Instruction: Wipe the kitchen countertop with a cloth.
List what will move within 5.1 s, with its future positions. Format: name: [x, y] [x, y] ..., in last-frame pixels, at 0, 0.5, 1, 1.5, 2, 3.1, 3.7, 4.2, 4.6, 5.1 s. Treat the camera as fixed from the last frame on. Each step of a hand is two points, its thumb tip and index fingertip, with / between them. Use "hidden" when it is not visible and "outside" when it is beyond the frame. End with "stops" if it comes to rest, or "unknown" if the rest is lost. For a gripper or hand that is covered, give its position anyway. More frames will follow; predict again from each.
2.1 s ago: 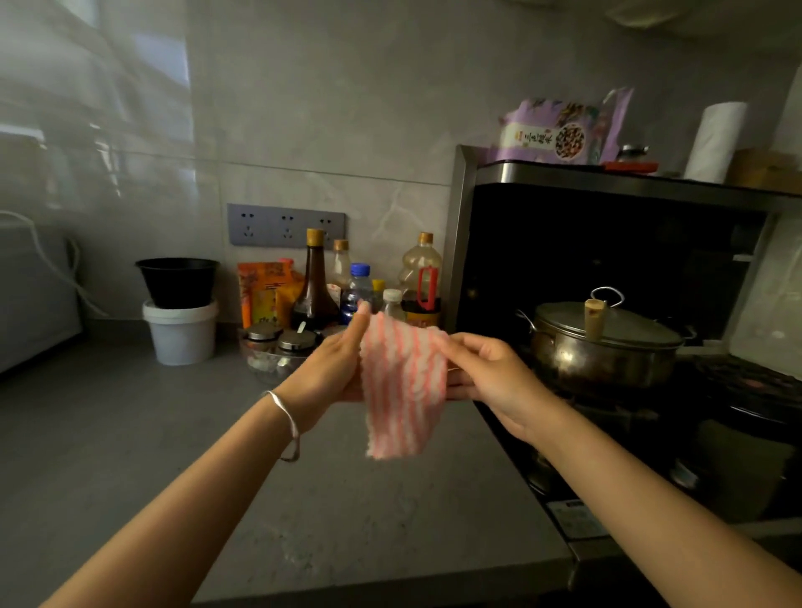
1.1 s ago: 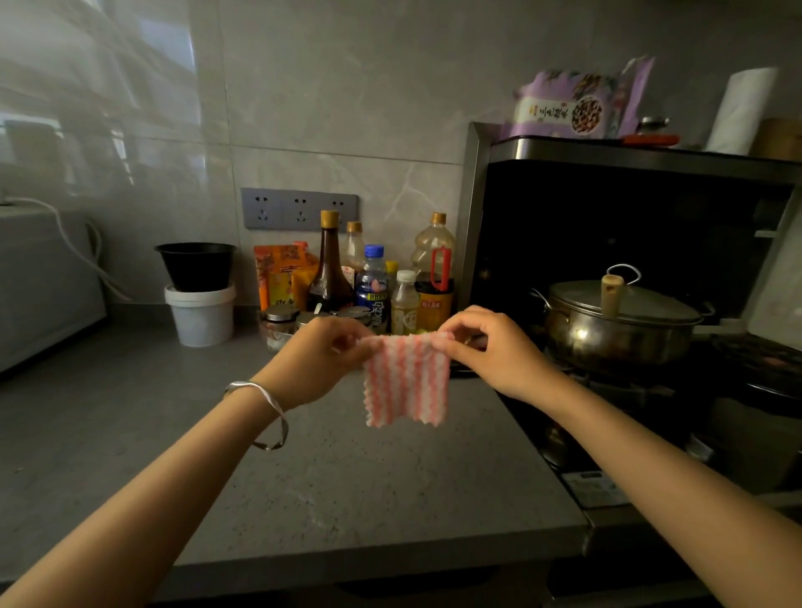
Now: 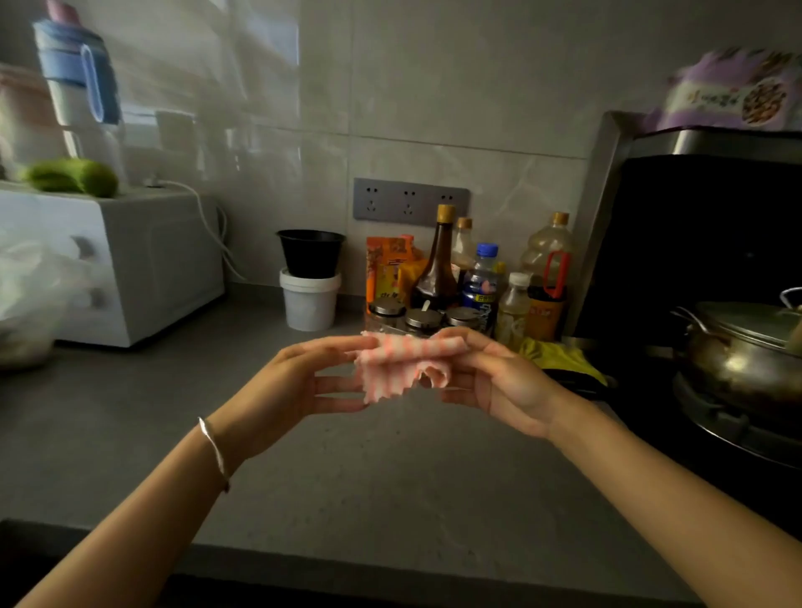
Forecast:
pink and white striped cloth: [403, 364] [321, 361] [326, 350] stops
yellow cloth with black trim: [564, 365] [564, 365] [564, 365] [564, 365] [564, 365] [565, 364] [598, 343] [327, 367] [235, 428] [203, 432]
left hand: [354, 352]/[380, 344] [305, 361]/[299, 344] [309, 342]/[304, 329] [403, 350]/[401, 343] [545, 363]/[529, 374] [563, 365]/[548, 365] [559, 328]/[545, 336] [288, 358]/[286, 354] [8, 363]/[16, 336] outside
right hand: [443, 350]/[428, 336] [350, 352]/[338, 354] [345, 348]/[343, 343] [459, 355]/[459, 346] [613, 374]/[620, 372] [582, 377]/[591, 378] [627, 340]/[623, 319] [346, 373]/[366, 345] [111, 469]/[181, 404] [119, 446]/[180, 398]

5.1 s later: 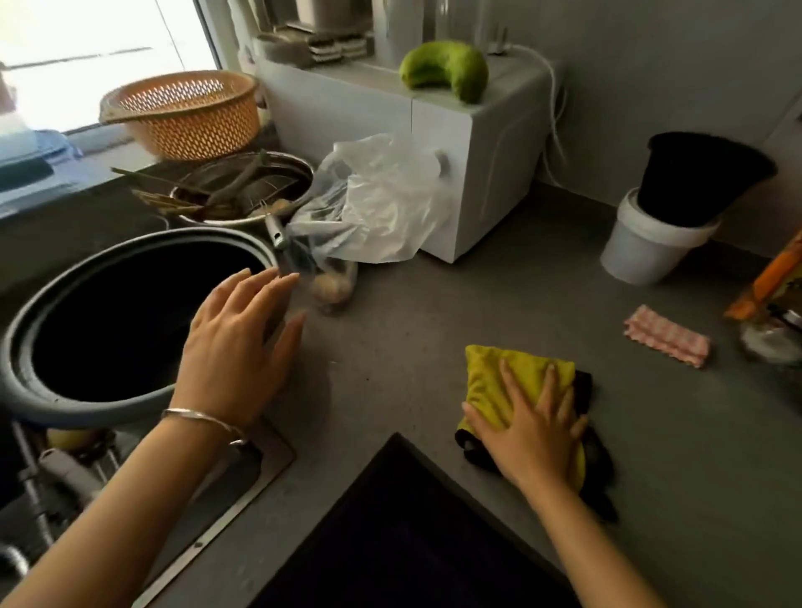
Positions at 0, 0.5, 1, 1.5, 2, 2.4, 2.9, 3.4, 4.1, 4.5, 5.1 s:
yellow cloth with black trim: [529, 414] [369, 364] [476, 403] [516, 398] [776, 487] [678, 488] outside outside outside outside outside
left hand: [305, 312]/[293, 281] [263, 308]/[251, 278] [418, 344]/[412, 316] [467, 369]/[462, 343] [543, 390]/[535, 361] [578, 416]/[574, 390] [630, 483]/[621, 445] [653, 519]/[641, 477] outside/[788, 555] outside outside
right hand: [463, 401]/[505, 358] [325, 362]/[331, 329] [432, 393]/[443, 350] [471, 378]/[481, 349] [716, 446]/[749, 423] [626, 475]/[635, 426] outside outside/[776, 597] outside outside outside

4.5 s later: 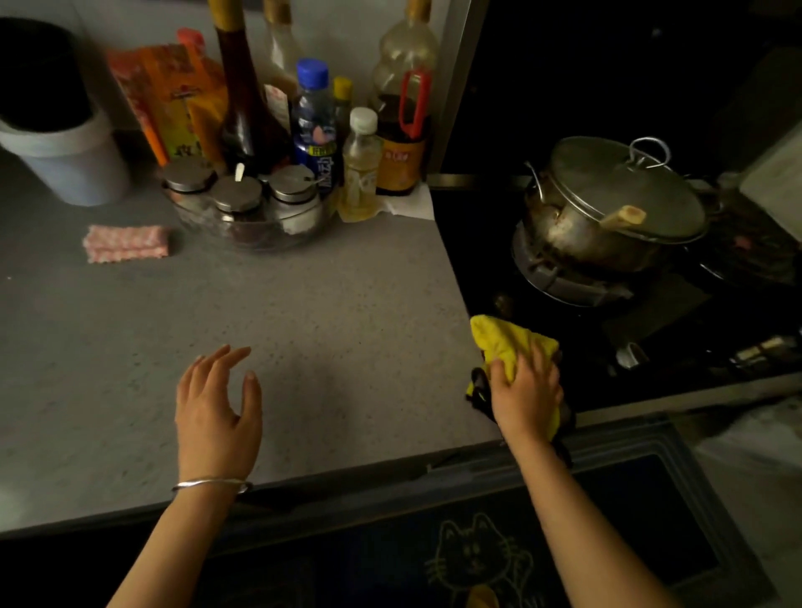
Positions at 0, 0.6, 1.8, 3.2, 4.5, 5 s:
yellow cloth with black trim: [516, 374] [488, 340] [294, 290] [194, 432] [417, 377] [413, 329]
left hand: [251, 378]/[244, 350] [238, 324]/[225, 304] [110, 362]/[95, 344] [33, 446]/[33, 413] [406, 358]/[388, 346] [407, 305]/[398, 274]
right hand: [493, 359]/[507, 353] [467, 336]/[476, 324] [252, 296]/[262, 279] [134, 460]/[154, 413] [424, 370]/[424, 338] [420, 305]/[420, 280]

